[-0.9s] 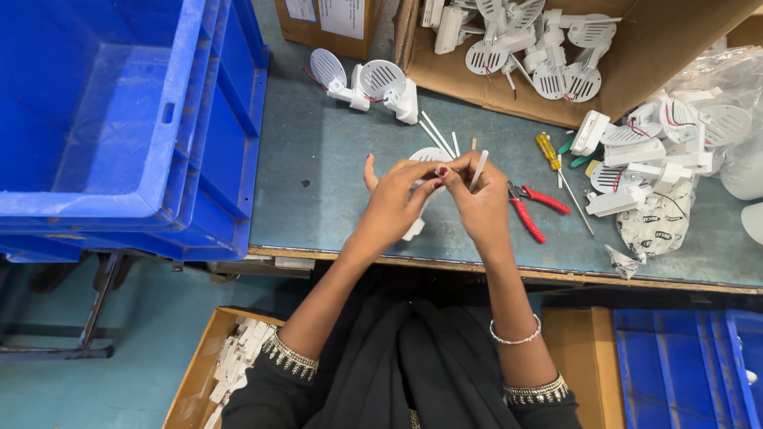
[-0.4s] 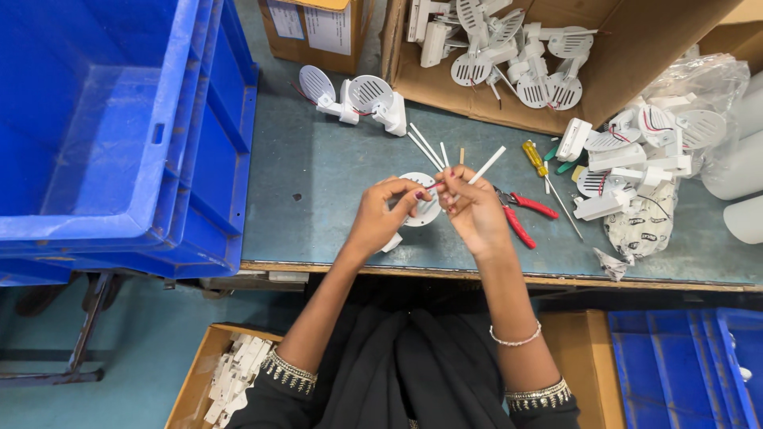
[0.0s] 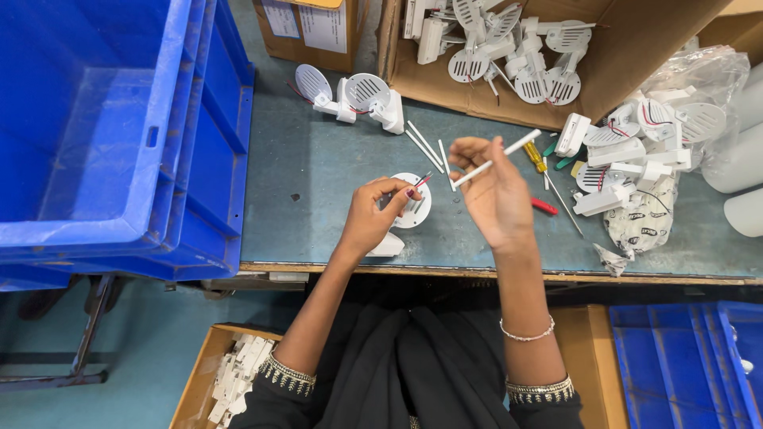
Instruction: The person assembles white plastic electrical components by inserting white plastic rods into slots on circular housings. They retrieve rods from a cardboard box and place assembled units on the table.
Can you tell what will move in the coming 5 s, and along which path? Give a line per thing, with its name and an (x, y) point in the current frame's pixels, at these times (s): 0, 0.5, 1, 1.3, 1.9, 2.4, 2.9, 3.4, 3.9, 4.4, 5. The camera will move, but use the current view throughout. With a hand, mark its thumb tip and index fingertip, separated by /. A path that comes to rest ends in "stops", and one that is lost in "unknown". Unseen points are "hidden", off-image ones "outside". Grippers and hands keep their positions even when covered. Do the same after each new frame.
white slotted circular housing with wires: (407, 207) (409, 210) (411, 211) (413, 209) (416, 212) (416, 205) (419, 215) (420, 226) (422, 232) (423, 234) (429, 232)
long white plastic rod: (496, 158) (497, 164) (486, 175) (487, 178) (487, 169) (474, 168) (447, 186) (455, 210) (437, 210) (443, 219) (438, 227)
left hand: (409, 192)/(417, 196) (416, 196)/(421, 199) (419, 197)/(426, 194) (420, 197)/(427, 195) (422, 203)/(426, 202) (423, 213)/(412, 181) (421, 240)/(410, 190) (423, 244)/(408, 202) (424, 251)/(411, 206) (424, 251)/(413, 209) (428, 251)/(421, 211)
right hand: (502, 145)/(467, 150) (472, 172)/(464, 164) (463, 176)/(457, 178) (465, 175)/(460, 180) (464, 175)/(457, 175) (450, 185)/(437, 184) (430, 211)/(427, 219) (431, 226)/(422, 224) (419, 230)/(417, 227) (436, 218)/(434, 220) (424, 230)/(434, 236)

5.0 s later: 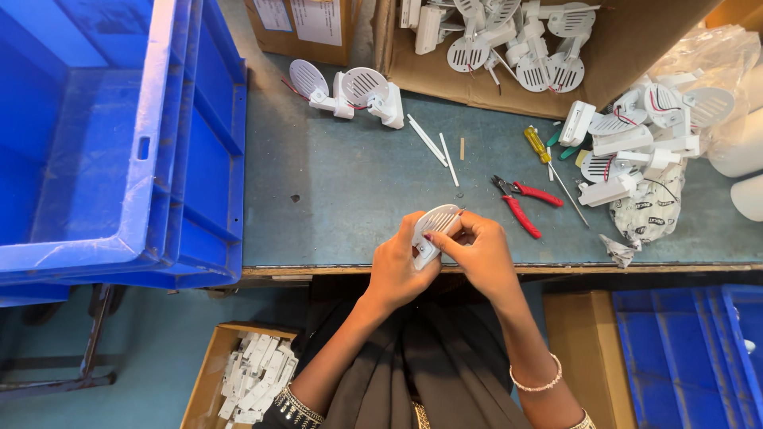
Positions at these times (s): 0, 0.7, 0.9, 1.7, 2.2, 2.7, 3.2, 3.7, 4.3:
white slotted circular housing with wires: (433, 232) (419, 224) (425, 218) (563, 77) stops
long white plastic rod: (444, 231) (427, 223) (430, 212) hidden hidden hidden hidden hidden hidden
white slotted circular housing with wires: (371, 94) (371, 94) (371, 94) (371, 94) (371, 94) (384, 100) (379, 197) (409, 230) (402, 203)
short white plastic rod: (449, 160) (449, 160) (449, 160) (449, 160) (448, 153) (454, 173) (464, 162) (441, 195) (446, 191)
left hand: (435, 256)/(426, 216) (430, 248)/(419, 206) (434, 241)/(422, 191) (349, 144)/(334, 118) (366, 124)/(362, 119) (375, 112)/(373, 111) (396, 155)/(395, 156) (426, 191)/(423, 190) (416, 205)/(430, 189)
right hand: (430, 235)/(440, 240) (447, 224)/(456, 212) (444, 214)/(438, 214) (469, 118)/(468, 115) (442, 163)/(448, 160) (446, 178)/(460, 169) (458, 177)/(463, 180) (437, 207)/(426, 199) (439, 203)/(431, 200)

